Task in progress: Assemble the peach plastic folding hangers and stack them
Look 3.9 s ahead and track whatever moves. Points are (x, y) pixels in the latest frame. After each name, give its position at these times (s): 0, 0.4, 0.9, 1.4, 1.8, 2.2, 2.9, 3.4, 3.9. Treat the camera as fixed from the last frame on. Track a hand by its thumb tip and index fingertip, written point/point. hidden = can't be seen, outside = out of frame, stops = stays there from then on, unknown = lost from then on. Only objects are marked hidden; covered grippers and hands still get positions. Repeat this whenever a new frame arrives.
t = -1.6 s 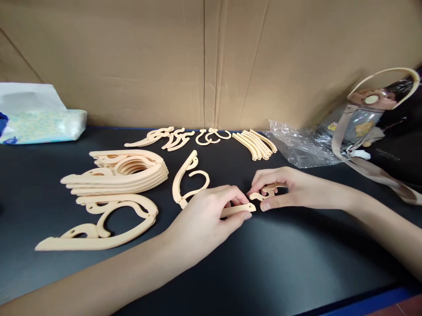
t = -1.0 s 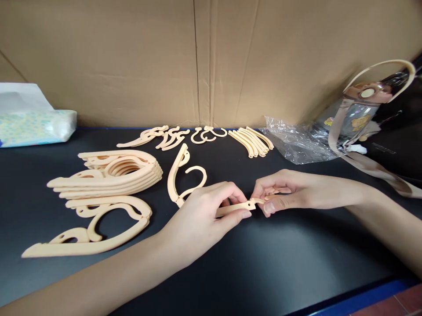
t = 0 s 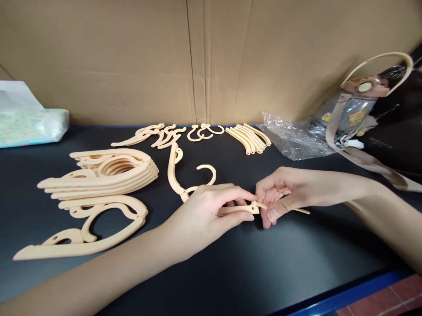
peach folding hanger: (187, 193) (188, 194) (190, 192) (213, 210) (212, 211) (214, 203) (239, 196) (233, 192) (237, 196)
peach notched hanger end piece: (277, 207) (272, 208) (272, 202) (258, 194) (260, 202) (250, 193) (232, 179) hidden hidden
left hand: (252, 215)/(260, 206) (254, 215)/(257, 215) (248, 209)/(249, 206) (212, 185)/(213, 150) (216, 184)/(211, 148) (211, 176)/(208, 150) (218, 205)/(227, 173) (232, 213)/(228, 175) (235, 216)/(238, 184)
right hand: (265, 221)/(263, 220) (264, 229)/(272, 226) (263, 221)/(266, 214) (269, 206)/(261, 218) (247, 224)/(254, 199) (262, 217)/(251, 226) (245, 190)/(240, 185) (237, 211)/(231, 201) (232, 214)/(237, 211)

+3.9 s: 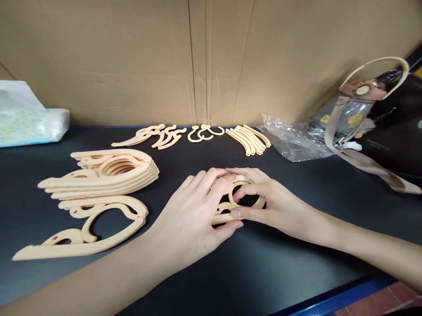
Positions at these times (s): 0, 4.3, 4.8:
right hand: (232, 214)/(237, 212) (233, 199)/(227, 193) (233, 199)/(226, 193)

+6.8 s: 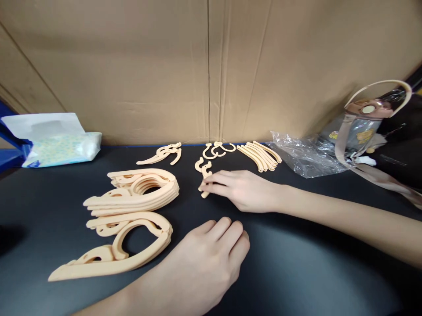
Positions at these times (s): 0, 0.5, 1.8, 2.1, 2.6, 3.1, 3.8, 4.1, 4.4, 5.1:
pair of peach notched hanger end pieces: (206, 174) (246, 230) (245, 243) (251, 253) (249, 251) (249, 251) (249, 251) (249, 251) (249, 251) (267, 257)
peach hanger hook: (226, 147) (226, 147) (225, 186) (226, 204) (239, 197) (239, 197) (239, 197) (239, 197) (241, 200) (240, 209)
peach curved hanger arm: hidden hidden hidden (252, 157) (248, 153) (238, 170) (231, 184) stops
peach curved hanger arm: hidden hidden hidden (257, 155) (251, 150) (240, 167) (233, 178) stops
left hand: (236, 255)/(245, 239) (244, 245)/(249, 219) (245, 252)/(246, 221) (251, 257)/(250, 233) (248, 253)/(244, 216) (246, 253)/(245, 216) (245, 253)/(244, 217) (244, 253)/(244, 216) (241, 245)/(242, 195) (256, 293)/(272, 275)
right hand: (226, 191)/(202, 191) (278, 241)/(251, 246) (231, 184)/(232, 190) (232, 202)/(234, 209) (251, 153)/(254, 158) (244, 169)/(240, 171) (234, 175)/(229, 174) (245, 172)/(237, 173) (249, 200)/(242, 198) (249, 209)/(242, 213)

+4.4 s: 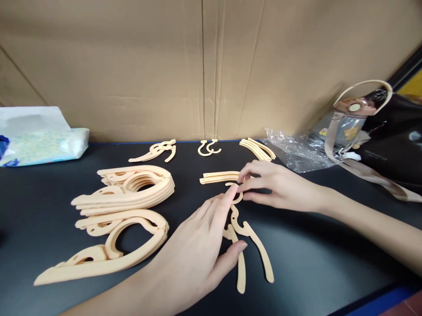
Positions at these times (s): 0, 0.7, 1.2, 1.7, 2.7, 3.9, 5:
pair of peach notched hanger end pieces: (245, 243) (263, 249) (266, 256) (266, 265) (259, 231) (264, 235) (290, 185)
peach hanger hook: (237, 195) (236, 204) (234, 205) (239, 195) (249, 194) (240, 195) (236, 189)
left hand: (238, 238)/(238, 189) (253, 283)/(267, 265) (260, 277)/(275, 262) (242, 260)/(269, 248) (235, 231)/(242, 213) (235, 223)/(228, 226) (231, 217)/(222, 222)
right hand: (244, 195)/(238, 193) (245, 203)/(238, 208) (238, 215)/(234, 212) (243, 195)/(238, 198) (254, 193)/(249, 193) (251, 216)/(253, 210) (291, 180)/(301, 188)

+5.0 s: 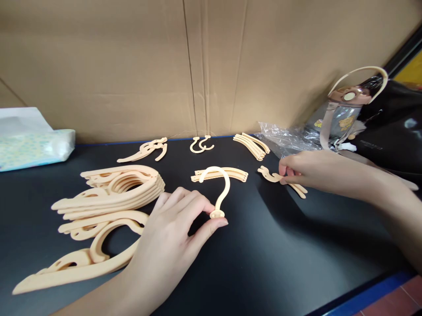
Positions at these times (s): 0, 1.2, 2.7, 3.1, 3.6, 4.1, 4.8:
pair of peach notched hanger end pieces: (282, 180) hidden (265, 181) stops
peach hanger hook: (224, 186) (223, 186) (245, 171) (239, 186) (223, 185) (227, 175) (242, 183)
peach curved hanger arm: (219, 176) (219, 176) (229, 212) (232, 239) (247, 269) (235, 241) (217, 240)
left hand: (220, 215)/(211, 221) (220, 214)/(211, 220) (203, 217)/(219, 206) (217, 226)/(216, 234) (247, 287)/(219, 274) (225, 242)/(222, 263) (240, 230)/(231, 253)
right hand: (283, 175)/(294, 182) (247, 190)/(238, 178) (247, 180)/(241, 182) (253, 183)/(248, 189) (240, 185)/(224, 186) (236, 202)/(227, 193) (239, 217)/(236, 200)

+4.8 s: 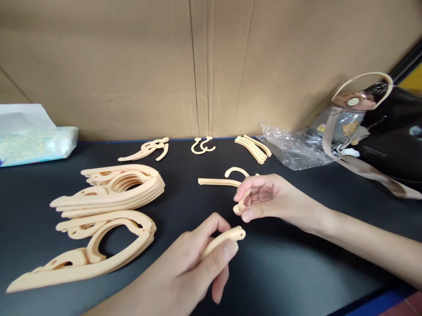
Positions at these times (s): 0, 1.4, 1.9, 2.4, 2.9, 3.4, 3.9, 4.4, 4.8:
peach hanger hook: (243, 186) (243, 191) (242, 200) (240, 203) (240, 204) (239, 204) (244, 210) (223, 188) (204, 182)
peach curved hanger arm: (216, 245) (217, 227) (226, 242) (223, 245) (223, 253) (226, 257) (232, 256) (210, 262) (188, 274)
peach curved hanger arm: (224, 182) (224, 182) (224, 182) (224, 182) (224, 182) (224, 182) (224, 182) (224, 182) (229, 189)
left hand: (240, 235)/(230, 258) (235, 214)/(222, 251) (234, 230)/(238, 270) (231, 222)/(236, 263) (234, 227)/(240, 266) (242, 232)/(241, 278) (247, 237)/(243, 279) (234, 222)/(239, 227) (220, 204)/(225, 199)
right hand: (239, 221)/(237, 204) (236, 224)/(230, 207) (237, 228)/(233, 221) (238, 223)/(232, 217) (241, 222)/(235, 217) (239, 233)/(239, 227) (242, 251)/(240, 240) (242, 206)/(228, 181) (245, 190)/(247, 189)

